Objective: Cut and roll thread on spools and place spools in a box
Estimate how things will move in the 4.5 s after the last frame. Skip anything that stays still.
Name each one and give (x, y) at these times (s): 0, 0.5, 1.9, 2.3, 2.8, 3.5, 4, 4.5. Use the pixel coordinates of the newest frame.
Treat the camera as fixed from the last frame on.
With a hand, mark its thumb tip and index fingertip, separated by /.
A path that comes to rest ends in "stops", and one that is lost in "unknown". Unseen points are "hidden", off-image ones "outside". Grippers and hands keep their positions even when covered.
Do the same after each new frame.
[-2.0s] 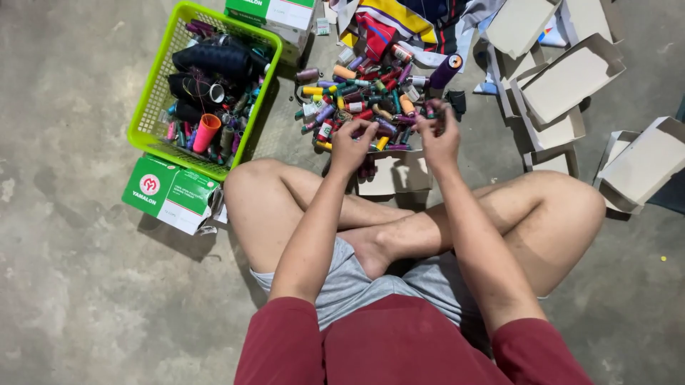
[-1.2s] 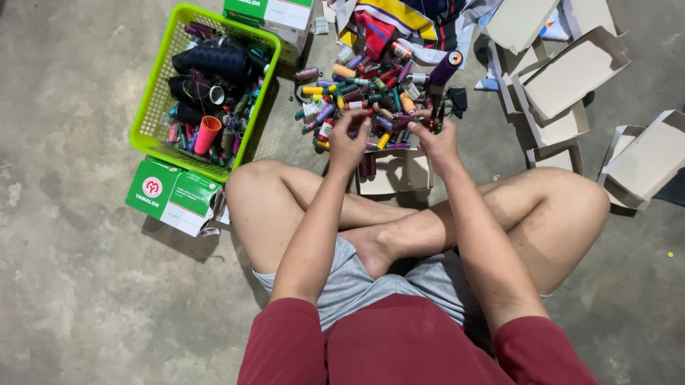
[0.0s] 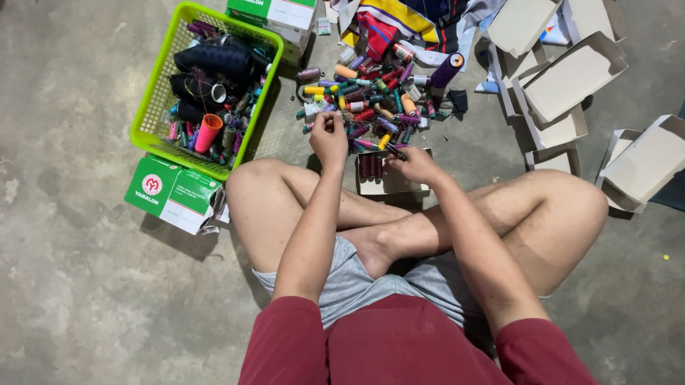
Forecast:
black thread snips with red handles: (396, 152) (407, 139) (432, 118) (432, 121) (419, 127) (429, 125) (434, 125) (440, 123)
maroon thread spool with green core: hidden hidden hidden hidden (373, 126) (362, 135) (419, 144) (427, 144)
left hand: (336, 115)/(338, 117) (374, 135)/(373, 135) (362, 103)/(361, 88) (365, 98)/(361, 86) (363, 129)/(360, 117) (357, 132)/(357, 124) (385, 139)/(391, 135) (356, 122)/(358, 117)
right hand: (389, 160)/(390, 162) (400, 146)/(398, 139) (418, 127)/(422, 120) (418, 128)/(421, 122) (400, 130)/(399, 121) (412, 131)/(415, 139) (415, 126)/(416, 126) (425, 126)/(417, 126)

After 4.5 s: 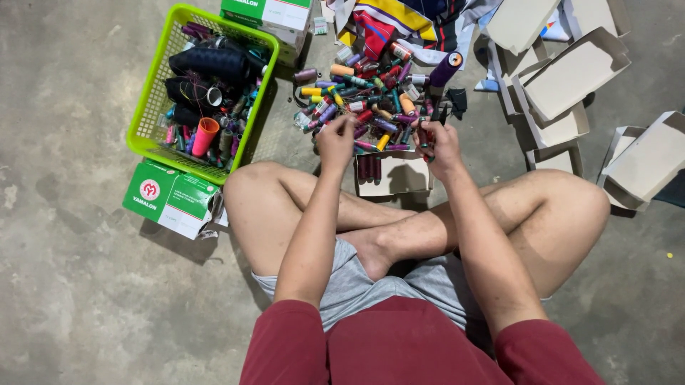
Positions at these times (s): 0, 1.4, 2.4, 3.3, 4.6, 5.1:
black thread snips with red handles: (438, 120) (423, 122) (416, 148) (426, 153) (428, 166) (427, 164)
maroon thread spool with green core: (425, 141) (399, 137) (389, 148) (389, 151) (394, 155) (368, 159)
left hand: (352, 120)/(355, 115) (388, 146)/(387, 134) (375, 144)/(377, 141) (352, 141)/(354, 137) (383, 158)/(367, 131) (379, 163)/(384, 152)
right hand: (422, 123)/(414, 123) (399, 128)/(400, 127) (389, 153)/(389, 143) (396, 157)/(399, 146) (395, 166)/(404, 160) (399, 164)/(400, 151)

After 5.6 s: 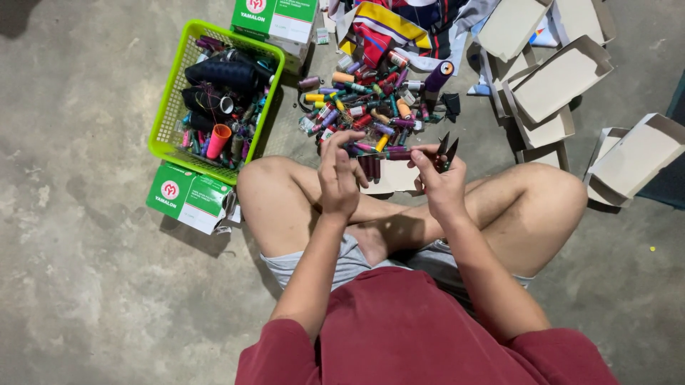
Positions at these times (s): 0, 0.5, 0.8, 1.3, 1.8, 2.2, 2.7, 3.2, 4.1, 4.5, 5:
black thread snips with red handles: (444, 156) (435, 131) (425, 128) (458, 123) (401, 143) (425, 154) (419, 199) (441, 160) (452, 159) (444, 163) (438, 167)
maroon thread spool with green core: (401, 155) (419, 131) (409, 130) (439, 118) (383, 146) (393, 158) (372, 152) (395, 160) (410, 151) (400, 156) (395, 165)
left hand: (337, 151)/(360, 137) (424, 195)/(416, 206) (427, 229)/(418, 223) (451, 227)/(449, 214) (466, 222)/(451, 234) (395, 171)/(395, 144) (380, 153)/(380, 140) (392, 166)/(399, 151) (398, 198)/(389, 186) (402, 169)/(394, 142) (399, 181)/(398, 151)
right hand: (416, 153)/(414, 148) (409, 131)/(411, 129) (402, 131)/(402, 131) (432, 116)/(433, 118) (376, 144)/(378, 147) (397, 156)/(398, 153) (412, 212)/(413, 213) (404, 164)/(404, 148) (423, 156)/(422, 148) (413, 162)/(414, 153) (409, 167)/(406, 157)

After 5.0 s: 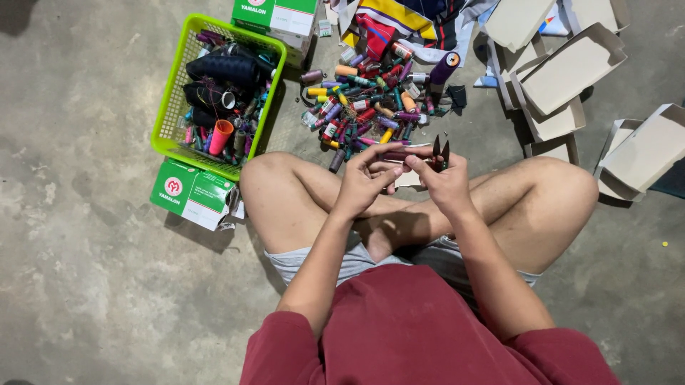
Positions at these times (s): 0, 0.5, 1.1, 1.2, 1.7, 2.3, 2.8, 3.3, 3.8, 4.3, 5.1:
black thread snips with red handles: (440, 156) (436, 160) hidden hidden hidden (429, 157) (436, 139) (423, 137) stops
maroon thread spool with green core: (396, 155) (393, 154) (396, 161) (397, 160) (398, 159) (399, 163) (394, 138) (393, 135) (398, 141) (398, 143) (394, 138)
left hand: (400, 171)/(399, 141) (395, 173)/(399, 146) (398, 178)/(404, 149) (398, 180)/(404, 150) (399, 183)/(406, 146) (399, 183)/(408, 152) (368, 148)/(376, 128) (387, 142)/(391, 134) (385, 147)/(389, 137) (386, 150)/(391, 139) (384, 145)/(387, 136)
right hand: (410, 157)/(408, 147) (449, 144)/(424, 155) (408, 165)/(424, 195) (408, 167)/(422, 195) (408, 169)/(415, 192) (403, 160)/(406, 157) (414, 139)/(414, 142) (398, 142)/(404, 138) (397, 149)/(403, 132) (399, 147)/(402, 131) (399, 139)/(399, 132)

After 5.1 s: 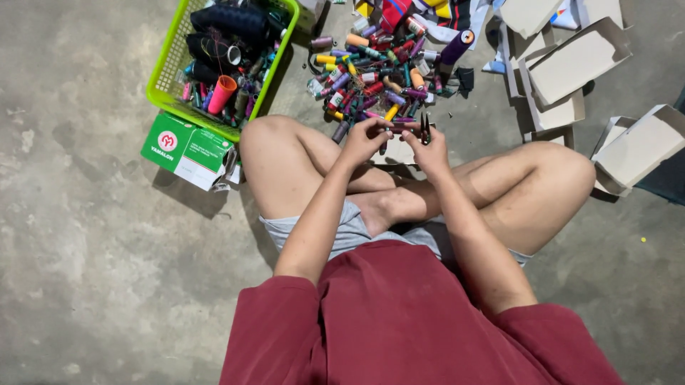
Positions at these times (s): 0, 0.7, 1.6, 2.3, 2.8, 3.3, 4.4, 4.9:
black thread snips with red handles: (425, 130) (417, 120) (422, 133) (404, 133) (414, 127) (405, 135) (444, 97) (452, 108)
maroon thread spool with green core: (401, 127) (394, 125) (392, 155) (388, 148) (390, 151) (390, 151) hidden (390, 156)
left hand: (390, 134)/(394, 125) (382, 131)/(384, 120) (378, 133)/(377, 127) (388, 168)/(385, 169) (391, 167)/(394, 165) (391, 168)/(394, 167) (388, 148)/(386, 139) (380, 161)/(382, 153)
right hand: (405, 130)/(405, 122) (400, 131)/(401, 122) (411, 132)/(411, 132) (401, 136)/(405, 137) (408, 132)/(406, 129) (401, 135)/(406, 137) (422, 100)/(425, 101) (431, 112)/(429, 95)

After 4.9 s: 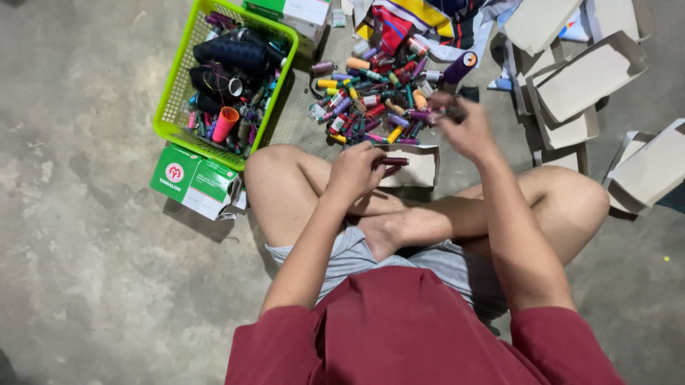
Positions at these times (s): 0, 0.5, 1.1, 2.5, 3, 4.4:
black thread snips with red handles: (454, 110) (428, 144) (440, 158) (469, 147) (529, 125) hidden
maroon thread spool with green core: (392, 161) (390, 152) (386, 139) (416, 135) (502, 97) (333, 116)
left hand: (382, 166)/(384, 158) (390, 160)/(395, 144) (382, 143)/(376, 131) (420, 161)/(424, 142) (359, 107)/(359, 105) (340, 121)/(337, 114)
right hand: (433, 115)/(429, 97) (394, 158)/(396, 141) (410, 161)/(410, 157) (438, 142)/(433, 135) (514, 112)/(501, 111) (464, 131)/(478, 91)

